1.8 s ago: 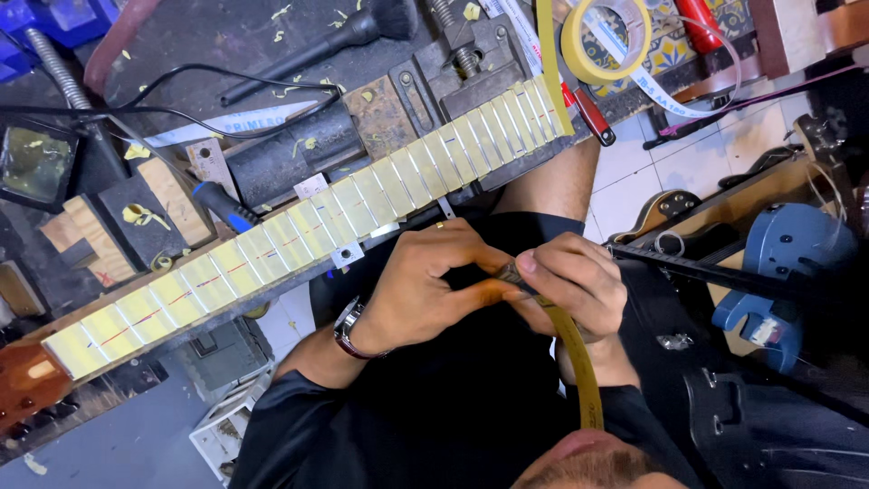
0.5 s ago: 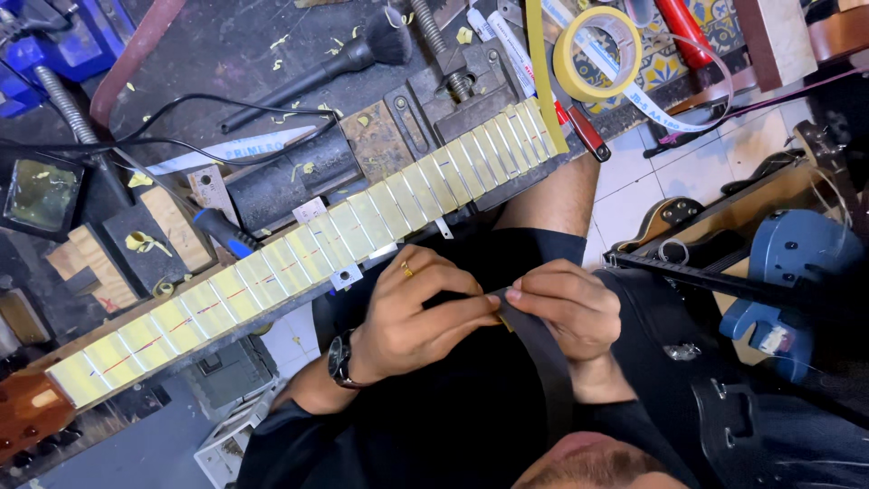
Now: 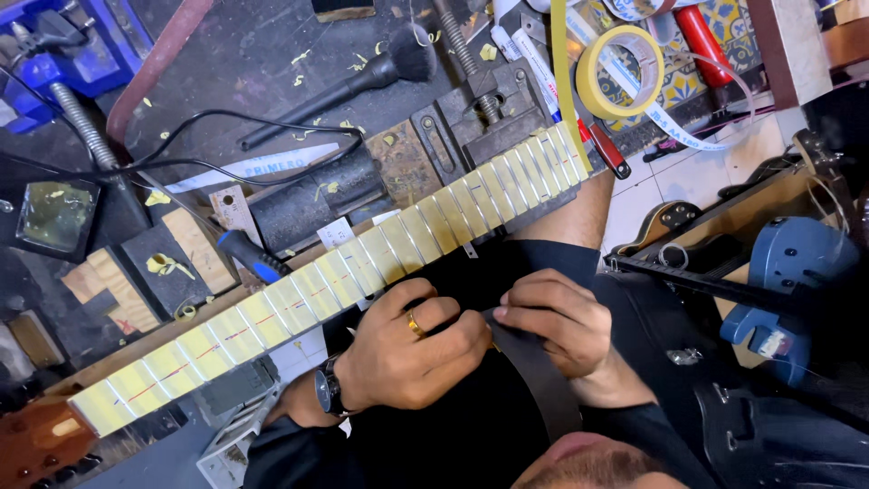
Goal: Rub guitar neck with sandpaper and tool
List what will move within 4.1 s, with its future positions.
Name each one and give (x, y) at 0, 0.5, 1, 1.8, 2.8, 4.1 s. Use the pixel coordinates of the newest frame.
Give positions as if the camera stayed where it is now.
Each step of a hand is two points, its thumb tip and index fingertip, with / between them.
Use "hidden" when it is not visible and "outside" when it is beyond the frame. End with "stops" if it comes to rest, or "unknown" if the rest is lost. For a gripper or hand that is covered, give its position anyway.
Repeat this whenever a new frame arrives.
sandpaper strip wrapped on a small metal tool: (532, 364) (524, 360) (588, 321) (482, 253) (508, 288) (490, 287)
left hand: (493, 328)/(479, 333) (477, 318)/(464, 322) (456, 248)/(421, 209) (434, 233)/(413, 209) (445, 244)/(408, 208) (479, 330)/(410, 242)
right hand: (511, 323)/(497, 310) (466, 311)/(468, 302) (520, 249)/(536, 243) (488, 176)/(506, 170) (513, 210)/(526, 207) (508, 212)/(522, 197)

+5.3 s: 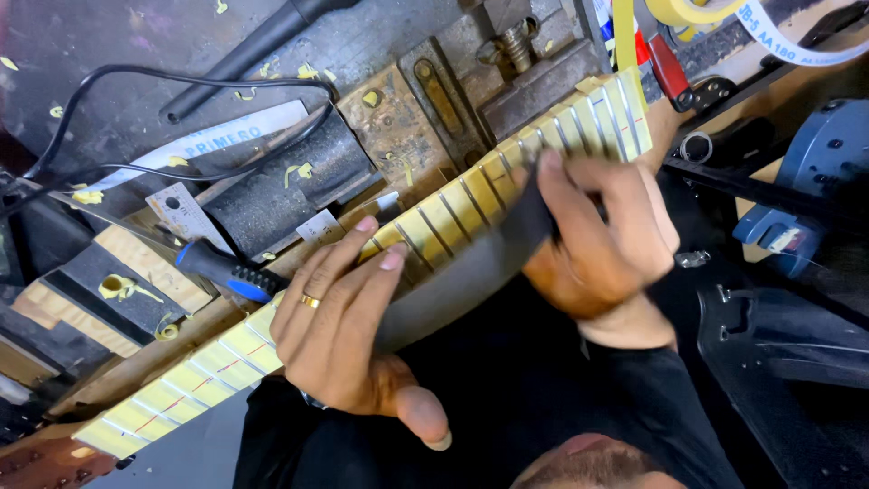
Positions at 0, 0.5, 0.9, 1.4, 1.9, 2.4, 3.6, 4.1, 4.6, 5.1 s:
sandpaper strip wrapped on a small metal tool: (485, 261) (535, 319) (503, 278) (465, 229) (455, 201) (489, 262) (610, 399) (569, 404) (548, 402) (565, 413)
left hand: (447, 438)/(400, 262) (466, 411)/(403, 269) (463, 384)/(394, 264) (463, 376)/(388, 262) (469, 362)/(392, 262) (471, 355)/(393, 260) (553, 383)/(547, 344) (516, 359)/(509, 339) (490, 366)/(484, 342) (511, 371)/(504, 349)
right hand: (535, 168)/(538, 160) (551, 206)/(566, 205) (544, 184)/(554, 184) (542, 154)/(530, 146) (537, 134)/(526, 138) (533, 171)/(543, 165) (540, 372)/(547, 353) (535, 370)/(540, 336) unknown

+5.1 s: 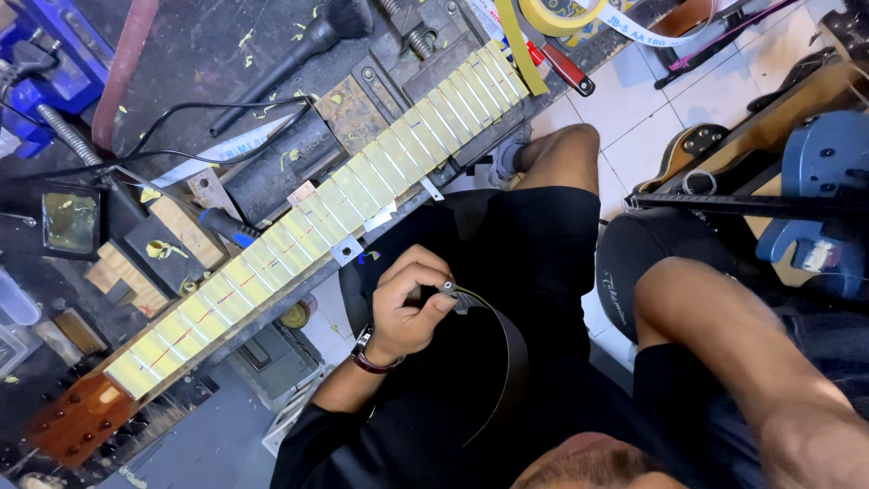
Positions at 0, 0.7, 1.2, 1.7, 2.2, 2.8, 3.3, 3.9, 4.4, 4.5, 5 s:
sandpaper strip wrapped on a small metal tool: (513, 342) (535, 359) (536, 358) (524, 331) (566, 274) (575, 268) (547, 253) (483, 273) (475, 270) (486, 259) (503, 226)
left hand: (451, 296)/(454, 291) (473, 314)/(472, 303) (481, 302)/(483, 297) (473, 274)/(470, 272) (484, 221)/(465, 215) (501, 227)/(495, 222) (480, 244)/(481, 225) (437, 234)/(436, 248) (437, 227)/(430, 237) (415, 232)/(410, 226) (396, 195)/(362, 150)
right hand: outside/(841, 487) (715, 414)/(717, 400) (482, 321)/(478, 295) (470, 296)/(465, 267) (475, 229)/(485, 203) (488, 233)/(499, 219) (472, 260)/(488, 234) (459, 234)/(452, 247) (440, 227)/(438, 237) (439, 228)/(448, 220) (464, 150)/(473, 143)

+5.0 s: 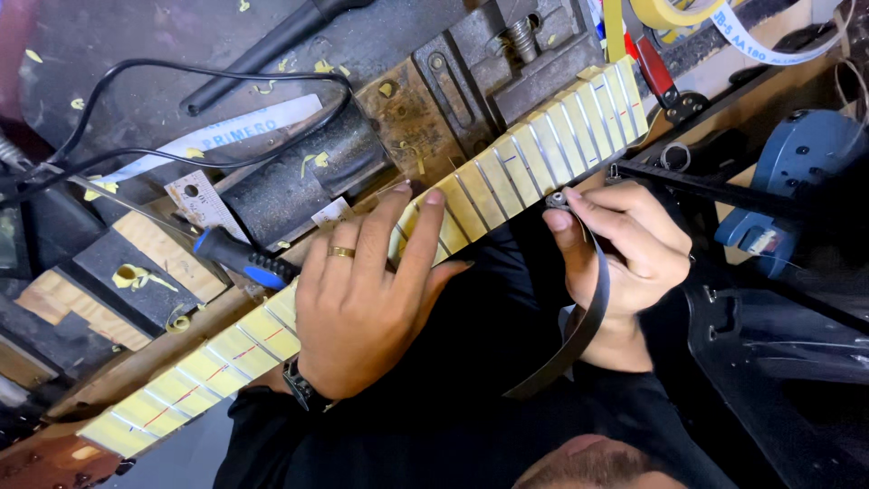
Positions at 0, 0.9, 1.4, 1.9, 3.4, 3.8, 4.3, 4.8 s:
sandpaper strip wrapped on a small metal tool: (595, 307) (460, 229) (463, 184) (480, 225) (513, 261) (456, 189) (492, 238) (534, 290)
left hand: (476, 260)/(435, 196) (431, 246)/(431, 207) (413, 234)/(432, 198) (422, 238)/(429, 197) (435, 254)/(415, 193) (401, 241)/(418, 195) (422, 241)/(421, 192) (466, 253)/(417, 192)
right hand: (551, 201)/(565, 196) (518, 145)/(524, 133) (515, 129)/(510, 114) (518, 151)/(523, 137) (529, 178)/(541, 172) (526, 134)/(513, 127) (520, 150)/(531, 148) (543, 199)/(554, 202)

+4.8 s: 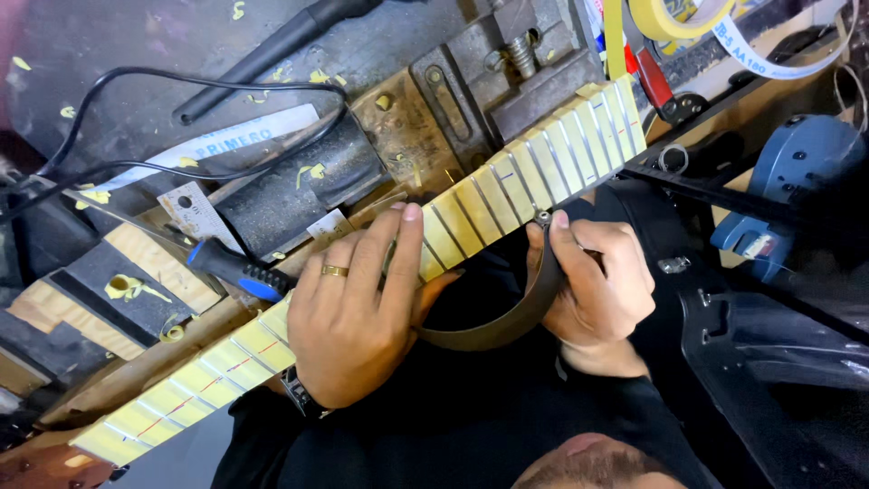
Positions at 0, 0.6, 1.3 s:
sandpaper strip wrapped on a small metal tool: (530, 310) (527, 315) (513, 304)
left hand: (462, 274)/(413, 212) (459, 282)/(415, 217) (412, 275)/(418, 216)

